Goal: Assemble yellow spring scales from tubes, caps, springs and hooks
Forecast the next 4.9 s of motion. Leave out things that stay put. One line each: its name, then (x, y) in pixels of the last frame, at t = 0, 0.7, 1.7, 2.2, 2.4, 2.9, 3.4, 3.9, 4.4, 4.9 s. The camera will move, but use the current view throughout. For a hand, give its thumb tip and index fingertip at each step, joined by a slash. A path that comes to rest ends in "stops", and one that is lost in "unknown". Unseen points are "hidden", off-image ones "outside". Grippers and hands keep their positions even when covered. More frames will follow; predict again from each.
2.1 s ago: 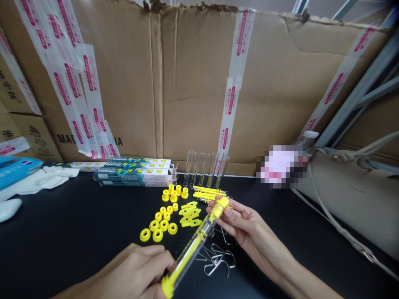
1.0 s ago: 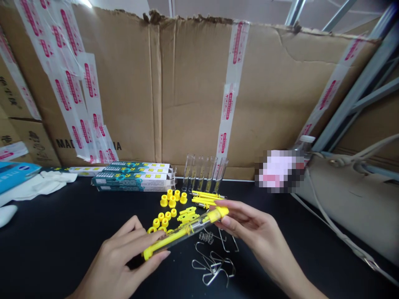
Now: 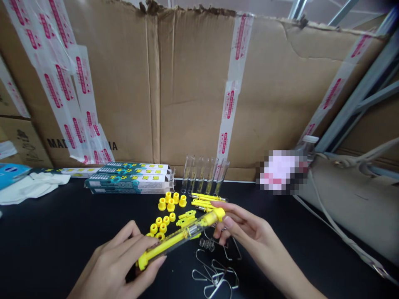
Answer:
yellow and clear spring scale: (181, 237) (176, 244) (172, 249) (154, 249) (149, 240) (148, 244) (123, 216) (138, 252) (140, 271) (139, 272)
metal wire loop handle: (233, 247) (233, 247) (233, 247) (233, 247) (233, 247) (229, 247) (221, 240) (201, 264) (183, 284) (182, 293)
left hand: (156, 250)/(161, 250) (156, 252)/(158, 244) (156, 252)/(163, 242) (155, 254)/(162, 239) (147, 248)/(161, 227) (153, 250)/(165, 231) (123, 221)/(130, 207) (161, 259)/(167, 241) (172, 286)/(170, 256) (175, 277)/(169, 270)
right hand: (221, 215)/(210, 208) (214, 231)/(207, 218) (206, 247)/(200, 234) (224, 217)/(219, 217) (223, 230)/(219, 227) (228, 234)/(224, 245) (230, 216)/(230, 222) (203, 244)/(199, 254) (205, 278)/(185, 260) (201, 291)/(183, 266)

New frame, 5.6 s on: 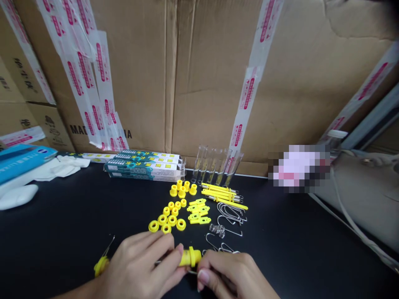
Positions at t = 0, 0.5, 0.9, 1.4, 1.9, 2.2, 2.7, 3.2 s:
metal wire loop handle: (199, 266) (203, 259) (203, 255) (199, 255) (203, 252) stops
left hand: (185, 259)/(180, 261) (182, 265)/(189, 260) (181, 264)/(190, 260) (179, 259)/(186, 253) (181, 267)/(191, 262) (177, 267)/(189, 268) (180, 266)/(192, 267) (176, 268)/(190, 261)
right hand: (194, 265)/(199, 292) (203, 246)/(210, 282) (204, 242)/(211, 276) (195, 256)/(203, 292) (201, 239)/(219, 279) (202, 241)/(218, 280) (204, 237)/(216, 275) (196, 245)/(217, 287)

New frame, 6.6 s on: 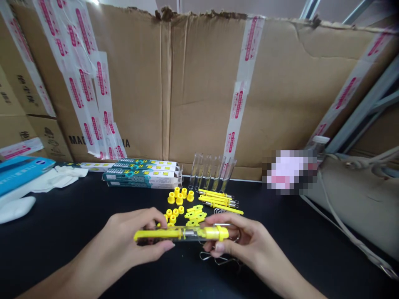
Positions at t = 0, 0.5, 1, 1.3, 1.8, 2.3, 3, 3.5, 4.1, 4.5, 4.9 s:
yellow and clear spring scale: (181, 234) (197, 212) (191, 212) (194, 211) (194, 207) (200, 203) (203, 219) (210, 228) (226, 207) (237, 192) (251, 185)
metal wire loop handle: (228, 233) (239, 204) (233, 210) (240, 212) (243, 209) (248, 206) (240, 195) hidden hidden hidden hidden
left hand: (170, 236)/(163, 231) (171, 228)/(175, 218) (161, 218)/(164, 207) (156, 209)/(160, 203) (153, 203)/(159, 201) (153, 201)/(158, 204) (184, 246)/(183, 237) (195, 272)/(185, 275) (164, 213)/(174, 205) (131, 178)/(139, 168) (134, 190)/(132, 180)
right hand: (211, 244)/(205, 224) (233, 209)/(224, 194) (226, 209)/(217, 200) (225, 212)/(219, 202) (230, 205)/(222, 198) (232, 204)/(228, 192) (240, 192)/(234, 178) (223, 205)/(220, 186) (237, 192)/(225, 186) (248, 189)/(243, 183) (263, 183)/(257, 180)

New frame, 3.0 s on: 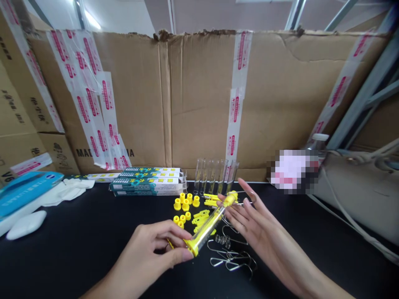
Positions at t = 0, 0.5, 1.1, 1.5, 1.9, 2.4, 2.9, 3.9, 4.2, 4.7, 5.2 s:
yellow and clear spring scale: (211, 224) (219, 232) (233, 210) (242, 195) (255, 187) (258, 185) (255, 188) (270, 191) (267, 195) (268, 193) (261, 197)
long teal and white carton: (147, 180) (147, 180) (147, 180) (146, 180) (153, 185) (173, 222) (174, 224) (169, 220) (168, 213) (172, 219) (174, 222)
left hand: (194, 252)/(192, 244) (207, 278)/(197, 282) (173, 219)/(181, 211) (137, 186)/(144, 177) (141, 198)/(139, 188) (157, 232)/(158, 220) (157, 234)/(158, 221) (154, 228)/(155, 216) (154, 222)/(154, 213) (154, 228)/(157, 216) (155, 229)/(158, 217)
right hand: (245, 195)/(238, 180) (230, 208)/(224, 190) (242, 194)/(230, 190) (252, 191)/(247, 186) (266, 184)/(261, 182) (270, 181)/(265, 179) (266, 183)/(263, 182) (280, 190)/(274, 184) (277, 194)/(268, 186) (277, 192)/(271, 186) (267, 195)/(260, 187)

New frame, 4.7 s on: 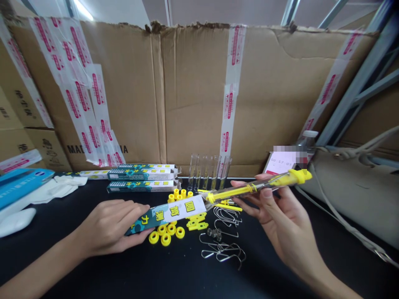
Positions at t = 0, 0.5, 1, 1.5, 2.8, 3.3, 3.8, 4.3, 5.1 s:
yellow and clear spring scale: (256, 187) (249, 191) (225, 205) (222, 212) (221, 209) (224, 220) (218, 211) (224, 214) (231, 207)
long teal and white carton: (164, 214) (166, 217) (170, 223) (175, 226) (173, 214) (175, 219) (173, 214) (175, 215) (178, 210)
left hand: (146, 223)/(149, 211) (147, 224)/(150, 212) (148, 230)/(154, 218) (154, 233)/(159, 220) (163, 224)/(162, 207) (162, 228)/(166, 207) (162, 224)/(163, 204) (163, 228)/(164, 203) (145, 195)/(151, 187)
right hand: (264, 186)/(259, 180) (255, 189)/(249, 181) (238, 199)/(234, 188) (222, 218)/(231, 197) (225, 212)/(226, 205) (222, 208)/(222, 208) (223, 212)/(219, 211) (220, 220)/(221, 203) (226, 212)/(232, 193)

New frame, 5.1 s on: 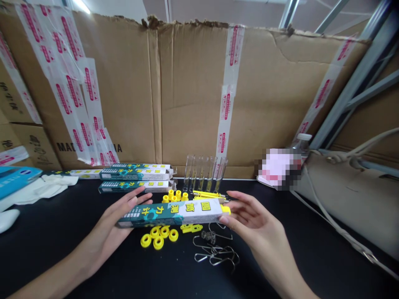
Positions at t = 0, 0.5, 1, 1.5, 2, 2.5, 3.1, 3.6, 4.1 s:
long teal and white carton: (171, 213) (170, 214) (170, 216) (169, 215) (165, 213) (166, 217) (159, 211) (116, 194) (100, 210)
left hand: (138, 197)/(144, 188) (149, 205)/(152, 203) (150, 207)/(152, 207) (149, 205)/(149, 206) (149, 206)/(147, 206) (148, 209)/(147, 209) (136, 199)/(137, 205) (101, 178)/(98, 184) (91, 196)/(82, 196)
right hand: (220, 215)/(227, 196) (218, 218)/(223, 206) (215, 219)/(219, 205) (217, 218)/(213, 207) (217, 212)/(213, 202) (214, 219)/(218, 210) (223, 219)/(216, 198) (221, 247)/(212, 223) (215, 253)/(207, 235)

